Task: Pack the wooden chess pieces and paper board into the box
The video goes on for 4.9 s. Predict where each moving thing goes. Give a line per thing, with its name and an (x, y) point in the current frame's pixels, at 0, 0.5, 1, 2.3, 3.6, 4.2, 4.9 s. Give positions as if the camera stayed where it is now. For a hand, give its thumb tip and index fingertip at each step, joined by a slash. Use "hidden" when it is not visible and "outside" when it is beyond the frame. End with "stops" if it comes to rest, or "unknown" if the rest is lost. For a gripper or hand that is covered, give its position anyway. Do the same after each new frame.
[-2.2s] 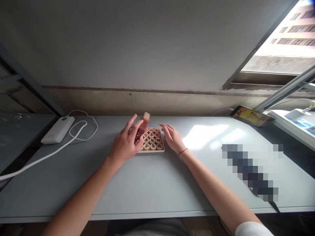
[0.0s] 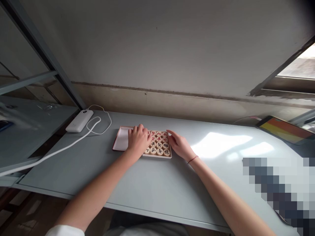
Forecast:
round wooden chess piece: hidden hidden hidden (152, 132) (162, 136) (179, 130) (177, 124)
left hand: (150, 133)/(146, 134) (149, 134)/(145, 134) (150, 133)/(145, 135) (152, 133)/(152, 132) (159, 133)/(162, 124) (151, 128)/(152, 124) (145, 133)/(147, 131)
right hand: (170, 137)/(165, 131) (170, 137)/(165, 130) (170, 137)/(164, 132) (168, 137)/(166, 130) (162, 141)/(158, 135) (178, 134)/(177, 132) (177, 126)/(176, 124)

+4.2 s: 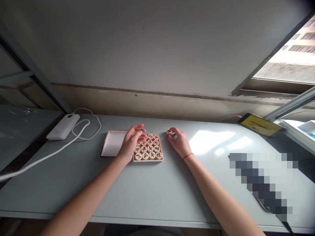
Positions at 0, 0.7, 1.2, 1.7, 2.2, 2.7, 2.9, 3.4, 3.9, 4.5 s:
round wooden chess piece: (170, 132) (168, 125) stops
round wooden chess piece: (145, 136) (145, 136) (145, 136) (145, 136) (145, 136) (145, 136) (145, 136) (148, 133) (151, 130) (151, 135)
left hand: (142, 131)/(143, 127) (137, 136)/(138, 134) (135, 135)/(138, 136) (137, 135)/(140, 134) (136, 134)/(139, 134) (135, 133)/(139, 134) (136, 132)/(138, 133) (146, 136)/(144, 138) (152, 131)/(152, 130) (152, 137)/(153, 132)
right hand: (170, 135)/(168, 133) (168, 127)/(167, 125) (168, 126)/(168, 125) (168, 126)/(168, 124) (169, 125)/(168, 124) (169, 126)/(168, 123) (169, 127)/(170, 122) (161, 133)/(160, 131) (162, 132)/(161, 127) (157, 134)/(157, 130)

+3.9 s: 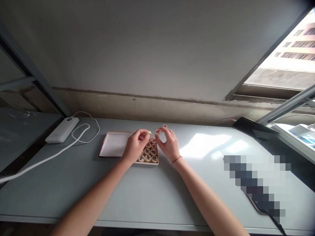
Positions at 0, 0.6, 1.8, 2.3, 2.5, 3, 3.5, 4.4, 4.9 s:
round wooden chess piece: (148, 133) (149, 138) (170, 129) stops
round wooden chess piece: hidden hidden hidden hidden hidden (147, 134) (174, 128) stops
left hand: (149, 135)/(149, 133) (150, 141)/(150, 136) (145, 139)/(149, 136) (145, 139)/(143, 144) (149, 140)/(146, 144) (148, 135)/(146, 135) (143, 133)/(142, 129) (148, 140)/(150, 133) (147, 140)/(150, 134)
right hand: (159, 136)/(158, 130) (154, 138)/(155, 133) (170, 131)/(170, 130) (159, 132)/(159, 132) (154, 134)/(154, 136) (153, 140)/(151, 133) (173, 129)/(173, 128) stops

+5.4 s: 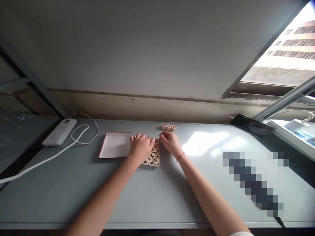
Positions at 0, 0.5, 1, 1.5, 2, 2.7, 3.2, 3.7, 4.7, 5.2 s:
round wooden chess piece: (155, 139) (154, 137) (145, 131) (147, 134) (170, 124) (178, 127) stops
round wooden chess piece: hidden hidden hidden hidden hidden (137, 146) (137, 146) (139, 145) (143, 135) (164, 131)
left hand: (153, 139)/(150, 144) (154, 138)/(154, 138) (146, 132)/(145, 129) (148, 136)/(147, 130) (148, 137)/(147, 128) (133, 137)/(136, 136) (133, 138)/(137, 136) (139, 144)/(138, 147) (144, 139)/(145, 132) (146, 141)/(148, 134)
right hand: (162, 135)/(160, 139) (161, 138)/(156, 134) (178, 127)/(177, 127) (176, 130)/(174, 127) (170, 129)/(169, 126) (180, 129)/(180, 126) (157, 139)/(154, 138) (158, 139)/(155, 138) (160, 133)/(159, 133) (163, 133)/(162, 128)

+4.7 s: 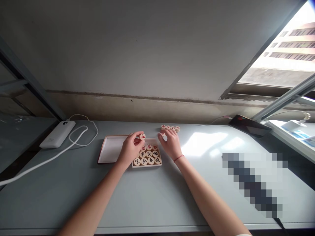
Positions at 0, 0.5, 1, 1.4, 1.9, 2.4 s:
round wooden chess piece: (142, 136) (164, 132) stops
round wooden chess piece: (144, 148) (144, 148) (144, 148) (144, 148) (143, 147) (151, 141)
left hand: (144, 140)/(144, 134) (145, 142)/(147, 136) (144, 142)/(146, 138) (140, 142)/(142, 144) (144, 147)/(143, 147) (153, 140)/(151, 142)
right hand: (159, 135)/(158, 134) (162, 135)/(162, 130) (164, 135)/(163, 133) (162, 133)/(160, 131) (156, 138)/(153, 137) (152, 148)/(150, 141)

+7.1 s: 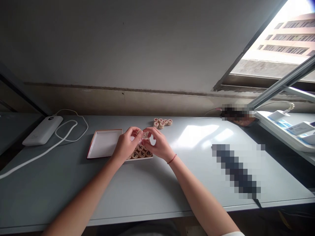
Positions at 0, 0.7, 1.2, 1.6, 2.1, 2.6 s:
round wooden chess piece: (142, 134) (140, 131) (154, 129) (168, 129) (167, 127) (167, 126)
left hand: (143, 132)/(141, 133) (143, 135)/(142, 129) (145, 138)/(145, 130) (140, 136)/(144, 132) (138, 135)/(142, 133) (136, 135)/(140, 134)
right hand: (145, 140)/(143, 133) (163, 128)/(163, 128) (153, 131)/(152, 129) (168, 130)/(168, 128) (167, 128)/(167, 124) (168, 129)/(168, 122)

